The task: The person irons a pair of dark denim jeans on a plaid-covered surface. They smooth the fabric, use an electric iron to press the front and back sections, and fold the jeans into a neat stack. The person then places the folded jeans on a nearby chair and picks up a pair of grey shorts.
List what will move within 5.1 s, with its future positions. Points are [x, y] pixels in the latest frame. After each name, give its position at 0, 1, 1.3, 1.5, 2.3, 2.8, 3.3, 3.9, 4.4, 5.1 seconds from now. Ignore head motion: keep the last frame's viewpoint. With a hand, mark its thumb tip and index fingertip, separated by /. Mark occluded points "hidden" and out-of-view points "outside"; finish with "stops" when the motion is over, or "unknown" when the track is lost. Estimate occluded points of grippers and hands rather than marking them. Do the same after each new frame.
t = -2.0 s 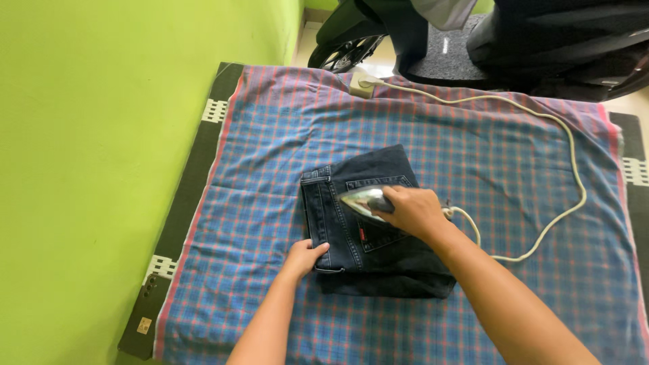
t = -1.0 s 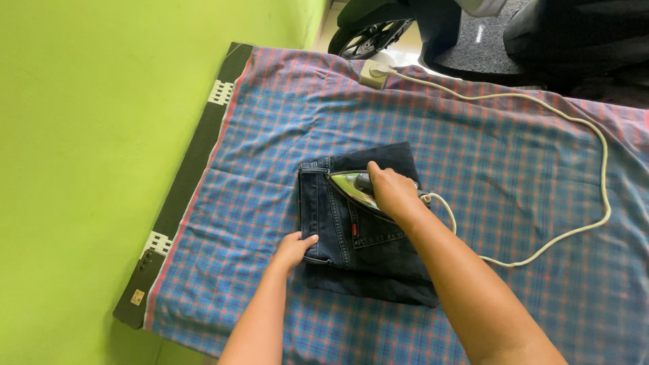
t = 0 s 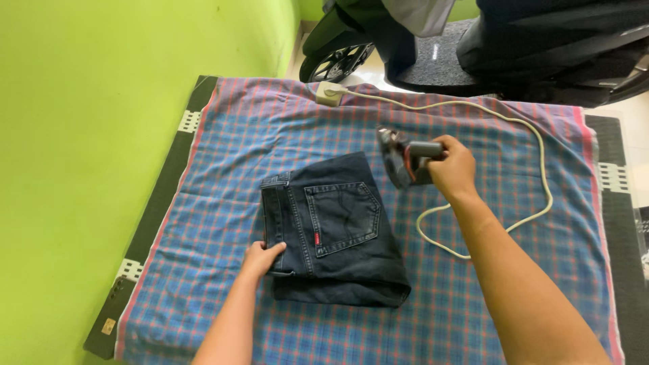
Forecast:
dark denim jeans: [333, 229] [333, 242] [322, 267] [276, 308] hidden hidden hidden outside outside outside
electric iron: [408, 160] [442, 174] [442, 174] [442, 174] [442, 174] [442, 174] [442, 174] hidden hidden hidden
left hand: [282, 245]/[268, 247] [290, 237]/[294, 236] [304, 227]/[308, 213] [303, 237]/[303, 190] outside outside outside outside outside outside
right hand: [428, 163]/[429, 149] [435, 224]/[438, 219] [404, 241]/[407, 234] [403, 264]/[409, 253] outside unknown

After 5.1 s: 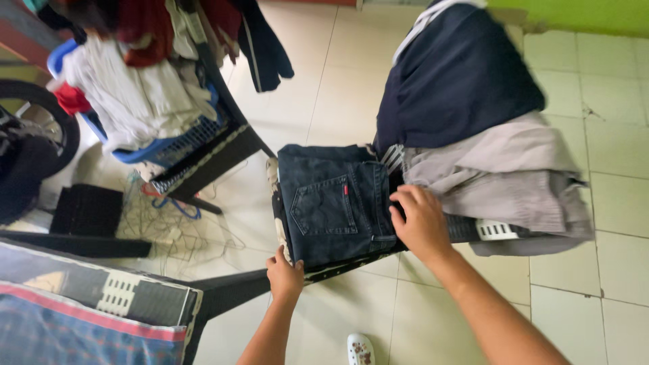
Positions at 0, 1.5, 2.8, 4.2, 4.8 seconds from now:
grey shorts: [492, 177] [532, 72] hidden outside outside
white iron power cord: outside outside hidden outside [9, 244]
left hand: [301, 261]/[280, 245] [381, 142]/[366, 125] unknown

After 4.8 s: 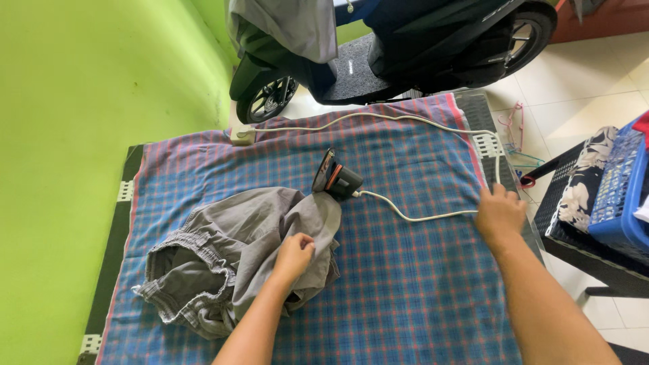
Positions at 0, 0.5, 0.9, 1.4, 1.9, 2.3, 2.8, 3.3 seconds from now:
electric iron: [336, 178] [344, 183] [432, 180] stops
grey shorts: [243, 259] [246, 260] [241, 258] [241, 259] [235, 273] [231, 289] [181, 225] [161, 233]
left hand: [313, 246]/[310, 242] [328, 269]/[316, 254] [327, 266]/[315, 251] [288, 256]/[288, 254] [259, 293]/[256, 292] [240, 330]/[235, 306] outside outside
right hand: [479, 208]/[481, 197] [358, 190]/[366, 179] [442, 187]/[452, 184] [430, 200]/[437, 204] [249, 256]/[256, 243] [253, 224]/[251, 212] [404, 24]/outside [517, 19]/outside

